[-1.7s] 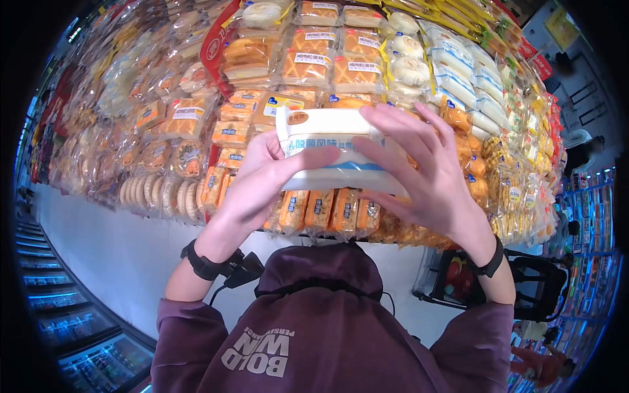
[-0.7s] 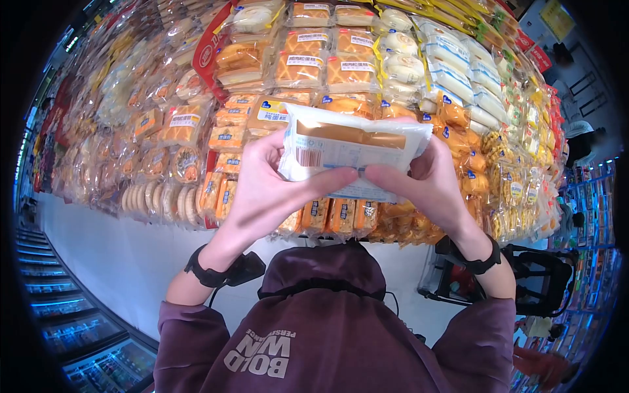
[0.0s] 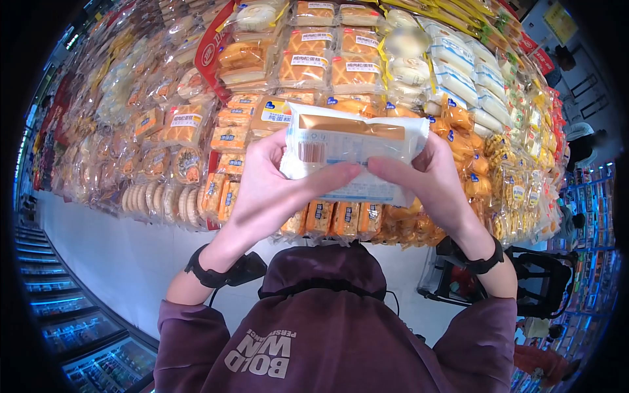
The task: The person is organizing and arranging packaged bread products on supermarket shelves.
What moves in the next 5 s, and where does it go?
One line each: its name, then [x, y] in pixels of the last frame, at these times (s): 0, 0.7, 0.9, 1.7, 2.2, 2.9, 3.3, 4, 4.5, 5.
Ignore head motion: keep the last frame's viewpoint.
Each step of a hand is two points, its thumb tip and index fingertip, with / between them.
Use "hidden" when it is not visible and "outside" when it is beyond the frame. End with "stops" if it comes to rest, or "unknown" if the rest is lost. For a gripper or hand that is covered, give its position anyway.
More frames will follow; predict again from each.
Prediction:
white and blue bread packet: [354, 153] [351, 151] [351, 151] [349, 184] [337, 189] [363, 150] [402, 169] [484, 165] [492, 117] [466, 74]
left hand: [354, 172]/[351, 141] [347, 170]/[343, 139] [348, 169]/[345, 139] [332, 199]/[338, 163] [317, 210]/[338, 193] [300, 139]/[285, 80] [379, 178]/[378, 146] [494, 164]/[485, 143] [500, 110]/[482, 108] [468, 70]/[443, 33]
right hand: [370, 165]/[363, 134] [365, 167]/[359, 132] [364, 169]/[361, 133] [361, 202]/[365, 173] [366, 226]/[354, 139] [387, 179]/[404, 117] [427, 189]/[449, 155] [513, 173]/[511, 149] [513, 145]/[515, 110] [475, 88]/[472, 62]

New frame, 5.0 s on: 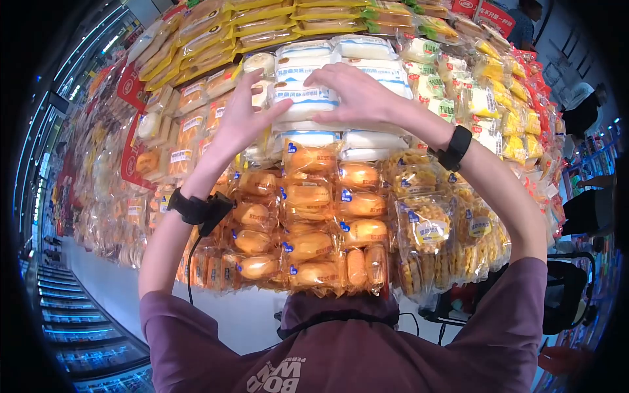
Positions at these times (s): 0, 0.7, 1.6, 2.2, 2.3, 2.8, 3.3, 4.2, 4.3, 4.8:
white and blue bread packet: [307, 101] [316, 105] [319, 109] stops
left hand: [291, 102]/[261, 72] [312, 121]/[304, 77] [315, 123]/[307, 81] [316, 120]/[305, 77] [317, 120]/[306, 76] [316, 119]/[307, 77] [315, 142]/[299, 77] [168, 264]/[162, 247] [165, 266]/[157, 250] [150, 261]/[145, 247]
right hand: [315, 116]/[311, 82] [324, 89]/[319, 69] [311, 83]/[301, 63] [371, 90]/[367, 67] [387, 89]/[369, 68] [377, 130]/[368, 78] [372, 127]/[366, 82] [146, 135]/[141, 116] [144, 138]/[137, 116] [148, 137]/[140, 109]

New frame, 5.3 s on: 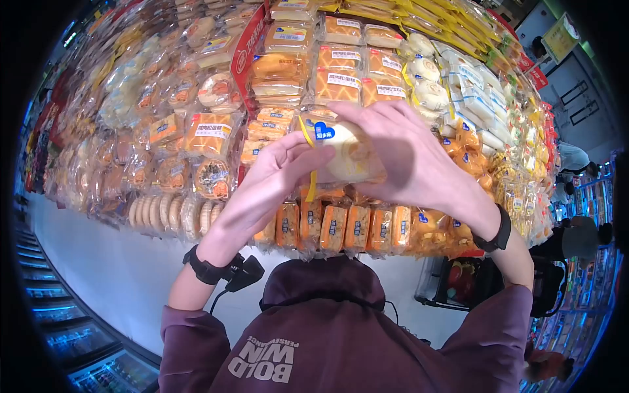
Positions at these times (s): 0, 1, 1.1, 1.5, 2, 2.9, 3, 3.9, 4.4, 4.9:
round white cake in yellow-edged wrapper: [342, 152] [384, 197] [383, 198] [380, 173] [356, 176] [346, 187] [346, 187] [347, 221] [345, 206] [356, 218]
left hand: [327, 147]/[336, 137] [355, 207]/[389, 200] [360, 206]/[390, 184] [383, 201]/[379, 165] [349, 178]/[347, 169] [332, 215]/[326, 166] [334, 218]/[333, 156] [317, 220]/[344, 172] [324, 232]/[348, 167] [334, 227]/[351, 191]
right hand: [358, 183]/[335, 109] [403, 208]/[402, 189] [402, 206]/[402, 180] [389, 195]/[396, 145] [392, 193]/[366, 172] [349, 213]/[355, 165] [348, 221]/[362, 163] [331, 276]/[366, 230] [359, 247]/[372, 195] [368, 231]/[385, 198]

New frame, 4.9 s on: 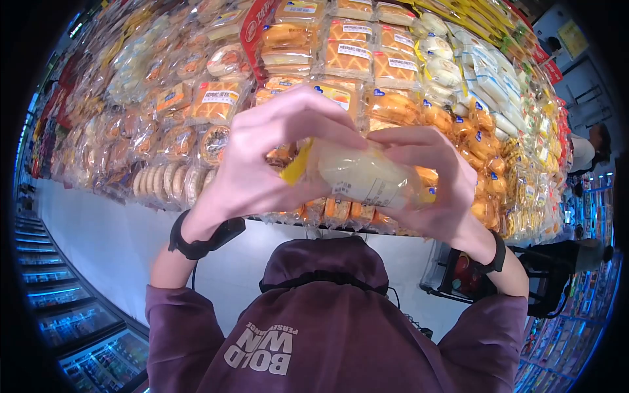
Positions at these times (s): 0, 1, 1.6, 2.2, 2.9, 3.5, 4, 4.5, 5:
round white cake in yellow-edged wrapper: [362, 175] [420, 152] [446, 34] [440, 35] [445, 35] [445, 42] stops
golden bun in orange wrapper: [393, 106] [393, 106] [393, 106] [393, 106] [393, 106] [393, 106] [394, 106] [417, 95] [463, 141]
left hand: [337, 185]/[356, 143] [389, 181]/[421, 148] [445, 32]/[428, 31] [440, 34]/[421, 18] [453, 36]/[426, 15] [465, 58]/[435, 56] [392, 104]/[385, 94] [408, 104]/[395, 84] [472, 149]/[466, 120]
right hand: [374, 192]/[393, 152] [433, 175]/[427, 122] [451, 54]/[449, 25] [448, 58]/[443, 24] [446, 48]/[441, 15] [461, 85]/[456, 72] [430, 118]/[429, 101] [433, 108]/[433, 74] [485, 159]/[504, 118]

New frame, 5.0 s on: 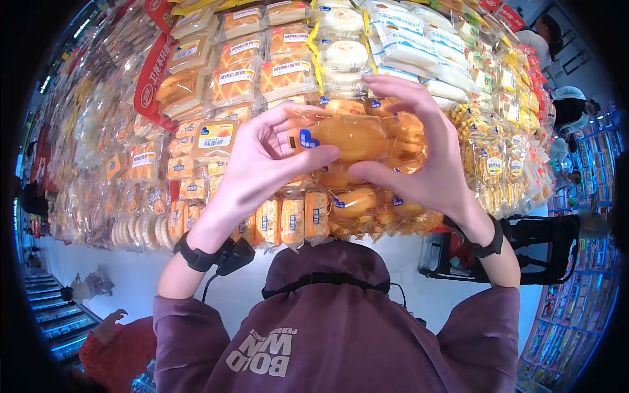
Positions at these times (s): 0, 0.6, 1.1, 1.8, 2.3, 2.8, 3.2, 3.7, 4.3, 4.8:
golden bun in orange wrapper: [346, 140] [413, 168] [433, 181] [443, 170] [459, 174] [466, 175] [463, 184] [458, 106] [453, 110] [450, 108]
left hand: [331, 156]/[327, 118] [400, 185]/[402, 165] [436, 179]/[425, 161] [439, 151]/[426, 140] [455, 187]/[447, 152] [452, 191]/[452, 156] [436, 202]/[456, 189] [419, 171]/[426, 129] [407, 160]/[409, 144] [411, 166]/[412, 149]
right hand: [357, 162]/[367, 98] [436, 184]/[445, 154] [453, 183]/[446, 169] [454, 193]/[459, 159] [468, 188]/[463, 161] [470, 191]/[467, 160] [457, 205]/[457, 169] [451, 113]/[455, 90] [451, 116]/[448, 93] [448, 113]/[443, 91]

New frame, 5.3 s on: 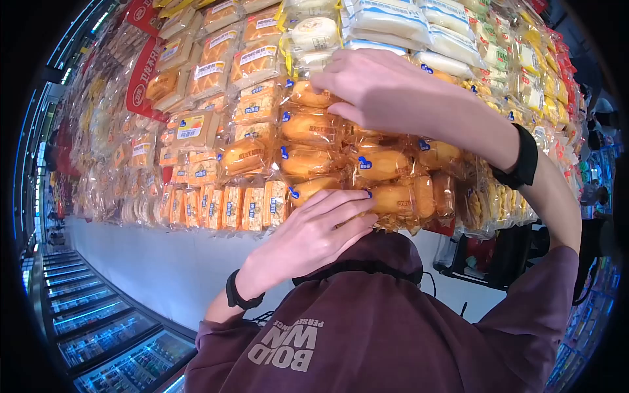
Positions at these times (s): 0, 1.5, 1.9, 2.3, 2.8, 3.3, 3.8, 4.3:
golden bun in orange wrapper: [244, 156] [363, 163] [360, 163] [357, 155] [356, 147] [360, 136] [368, 149] [380, 147]
left hand: [363, 236]/[371, 218] [356, 194]/[343, 146] [346, 193]/[342, 136] [318, 162]/[333, 93] [322, 167]/[333, 89] [347, 170]/[333, 110] [342, 169]/[353, 139] [331, 166]/[356, 128]
right hand: [337, 101]/[338, 89] [393, 195]/[393, 134] [380, 211]/[395, 147] [358, 233]/[386, 173] [355, 217]/[383, 155] [381, 172]/[380, 109] [395, 184]/[393, 140] [396, 167]/[389, 117]

